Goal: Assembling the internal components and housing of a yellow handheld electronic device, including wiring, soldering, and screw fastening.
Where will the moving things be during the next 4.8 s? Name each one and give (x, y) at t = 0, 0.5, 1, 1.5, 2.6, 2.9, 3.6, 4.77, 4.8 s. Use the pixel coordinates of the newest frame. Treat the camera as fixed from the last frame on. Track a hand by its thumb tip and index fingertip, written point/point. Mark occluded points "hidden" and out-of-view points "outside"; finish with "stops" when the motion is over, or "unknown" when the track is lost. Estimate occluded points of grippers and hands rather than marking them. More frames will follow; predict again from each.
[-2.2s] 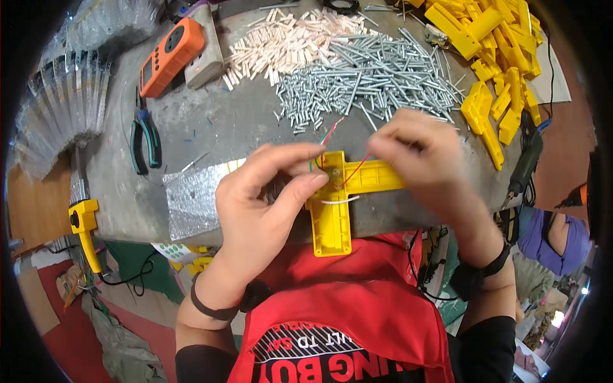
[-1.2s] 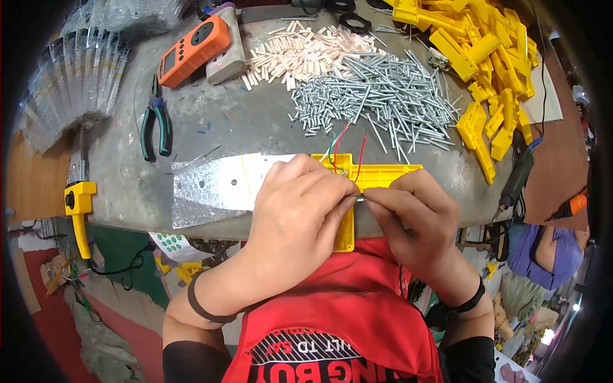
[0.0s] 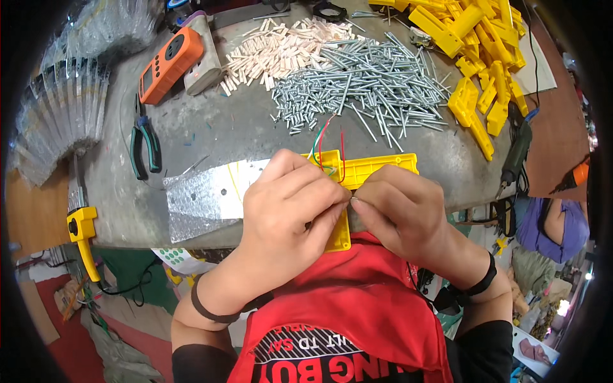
yellow housing with wires and metal plate: (333, 172) (328, 173) (298, 184) (294, 155) (312, 152) stops
black power cord with plug: hidden hidden (516, 174) (552, 172) (479, 98) (477, 95) (480, 100) (485, 107) (486, 108)
white insulating sleeve: hidden hidden hidden hidden hidden hidden (295, 129) (345, 173) (347, 172)
left hand: (329, 207)/(340, 197) (319, 204)/(323, 196) (270, 217)/(228, 155) (257, 194)/(221, 140) (358, 246)/(358, 229) (248, 64)/(257, 55) (310, 140)/(305, 127) (333, 190)/(335, 175) (334, 191)/(337, 175)
right hand: (354, 201)/(364, 197) (347, 210)/(354, 201) (522, 169)/(529, 167) (555, 165)/(555, 161) (388, 230)/(388, 221) (397, 173)/(393, 164) (370, 161)/(376, 157) (372, 174)/(381, 171) (372, 174)/(381, 172)

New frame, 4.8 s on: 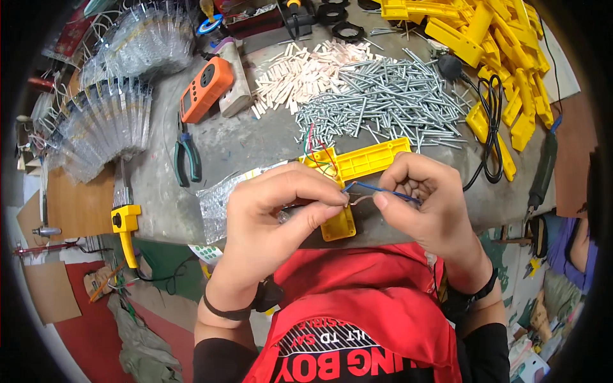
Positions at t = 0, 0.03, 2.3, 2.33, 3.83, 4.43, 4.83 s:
yellow housing with wires and metal plate: (330, 172) (330, 172) (328, 169) (327, 169) (337, 169) (330, 179) (373, 158)
black power cord with plug: (490, 129) (494, 129) (417, 135) (416, 135) (417, 119) (448, 114) (457, 115)
white insulating sleeve: (345, 199) (348, 198) hidden hidden hidden (388, 221) hidden
left hand: (335, 214)/(335, 201) (336, 214)/(337, 201) (336, 193)/(338, 180) (335, 193)/(337, 180) (339, 206)/(341, 197) (332, 153)/(325, 141) (372, 179)/(373, 172)
right hand: (375, 199)/(383, 197) (375, 199)/(384, 197) (357, 184)/(359, 181) (357, 184)/(360, 181) (364, 204)/(362, 196) (412, 196)/(416, 192) (419, 204)/(421, 194)

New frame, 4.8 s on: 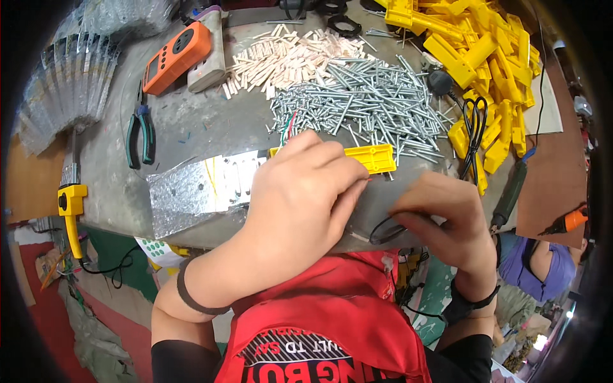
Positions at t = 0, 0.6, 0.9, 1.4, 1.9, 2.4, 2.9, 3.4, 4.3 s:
yellow housing with wires and metal plate: (356, 161) (353, 157) (344, 158) (348, 160) (347, 157) (297, 173) stops
black power cord with plug: (474, 139) (473, 142) (475, 147) (484, 145) (480, 136) (444, 176) stops
black and orange soldering iron: hidden hidden hidden hidden hidden outside outside outside (417, 29)
thin solder wire: hidden hidden hidden hidden hidden (108, 115) (93, 146) (223, 170) (289, 113)
left hand: (354, 184)/(358, 177) (356, 201)/(358, 188) (350, 192)/(360, 185) (349, 195)/(360, 186) (352, 196)/(360, 186) (242, 172)/(235, 154) (93, 175)/(88, 169) (206, 195)/(221, 171) (251, 119)/(266, 106)
right hand: (399, 216)/(404, 206) (376, 194)/(386, 193) (374, 200)/(379, 206) (373, 198)/(385, 194) (374, 194)/(384, 185) (452, 150)/(442, 175) (413, 88)/(413, 87) (310, 0)/outside outside/(416, 12)

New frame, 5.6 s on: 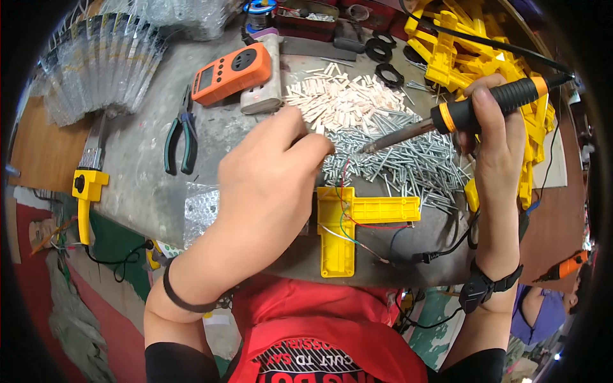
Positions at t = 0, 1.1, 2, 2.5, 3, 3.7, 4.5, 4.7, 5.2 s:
black power cord with plug: (471, 228) (471, 228) (471, 228) (471, 228) (471, 228) (471, 228) (477, 209) (474, 208) (478, 195)
black and orange soldering iron: (465, 113) (510, 189) (511, 212) (483, 205) (488, 201) (404, 24) (387, 27) (383, 28) (372, 30)
thin solder wire: (340, 153) (300, 168) (341, 232) (253, 189) (216, 158) hidden hidden hidden hidden
white insulating sleeve: (383, 260) (383, 260) (383, 260) (383, 260) (383, 260) (378, 252) (373, 244) (352, 246) (348, 250)
left hand: (308, 158)/(323, 150) (375, 212)/(393, 204) (304, 233)/(321, 224) (328, 238)/(345, 230) (205, 162)/(208, 155) (346, 248)/(356, 237) (333, 248)/(338, 239) (333, 251)/(342, 236) (334, 256)/(337, 244)
right hand: (477, 87)/(466, 91) (529, 157)/(516, 154) (514, 198)/(537, 177) (515, 169)/(493, 167) (515, 168)/(495, 169) (386, 28)/(391, 17) (364, 251)/(374, 245) (349, 254)/(356, 246) (367, 265)/(375, 257)

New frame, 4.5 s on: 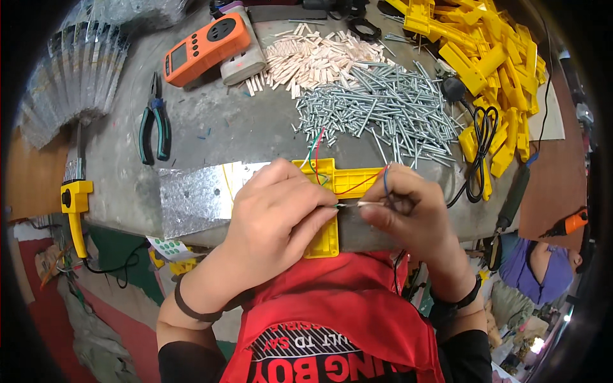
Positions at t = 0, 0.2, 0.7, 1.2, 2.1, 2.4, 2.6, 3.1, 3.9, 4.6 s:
yellow housing with wires and metal plate: (321, 182) (319, 181) (316, 180) (322, 187) (331, 184) (330, 184) (330, 186) (325, 185) (322, 188) (331, 168)
black power cord with plug: (481, 153) (478, 152) (479, 141) (477, 125) (477, 125) (477, 125) (477, 125) (477, 125) (477, 125) (491, 151)
white insulating sleeve: (368, 204) (344, 208) (341, 214) (342, 220) (342, 220) (342, 220) (342, 220) (342, 220) (342, 220) hidden
white insulating sleeve: hidden hidden hidden hidden (355, 137) (341, 146) (335, 154) hidden hidden (306, 156)
left hand: (325, 213)/(328, 202) (326, 217)/(332, 198) (327, 222)/(327, 209) (321, 170)/(318, 159) (318, 163)/(315, 159) (319, 169)/(317, 160) (321, 172)/(319, 164) (314, 174)/(310, 146) (320, 175)/(319, 158) (374, 222)/(368, 184)
right hand: (359, 213)/(370, 205) (344, 218)/(350, 208) (365, 228)/(372, 218) (351, 77)/(353, 76) (356, 146)/(352, 132) (348, 150)/(346, 141) (347, 159)/(348, 156) (342, 166)/(342, 157) (344, 86)/(348, 84) (384, 195)/(385, 185)

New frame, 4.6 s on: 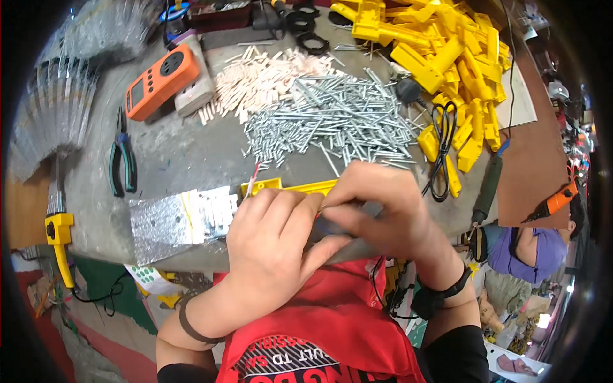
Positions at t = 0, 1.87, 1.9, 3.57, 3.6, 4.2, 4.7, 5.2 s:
yellow housing with wires and metal plate: (278, 190) (283, 190) (281, 188) (273, 209) (273, 206) (267, 208) (278, 200) (278, 200)
black power cord with plug: (441, 151) (459, 153) stops
small thermostat with white leads: hidden hidden hidden (400, 70) (400, 70) (394, 71) (313, 276) (315, 249)
left hand: (329, 237)/(316, 202) (303, 216)/(307, 204) (303, 216)/(306, 204) (241, 222)/(242, 202) (243, 220)/(244, 200) (231, 215)/(236, 204) (313, 277)/(327, 209) (297, 245)/(296, 199)
right hand: (332, 211)/(331, 201) (340, 203)/(339, 192) (338, 210)/(337, 198) (416, 95)/(416, 88) (416, 85)/(417, 79) (399, 80)/(406, 82) (320, 280)/(324, 264) (485, 173)/(458, 174)

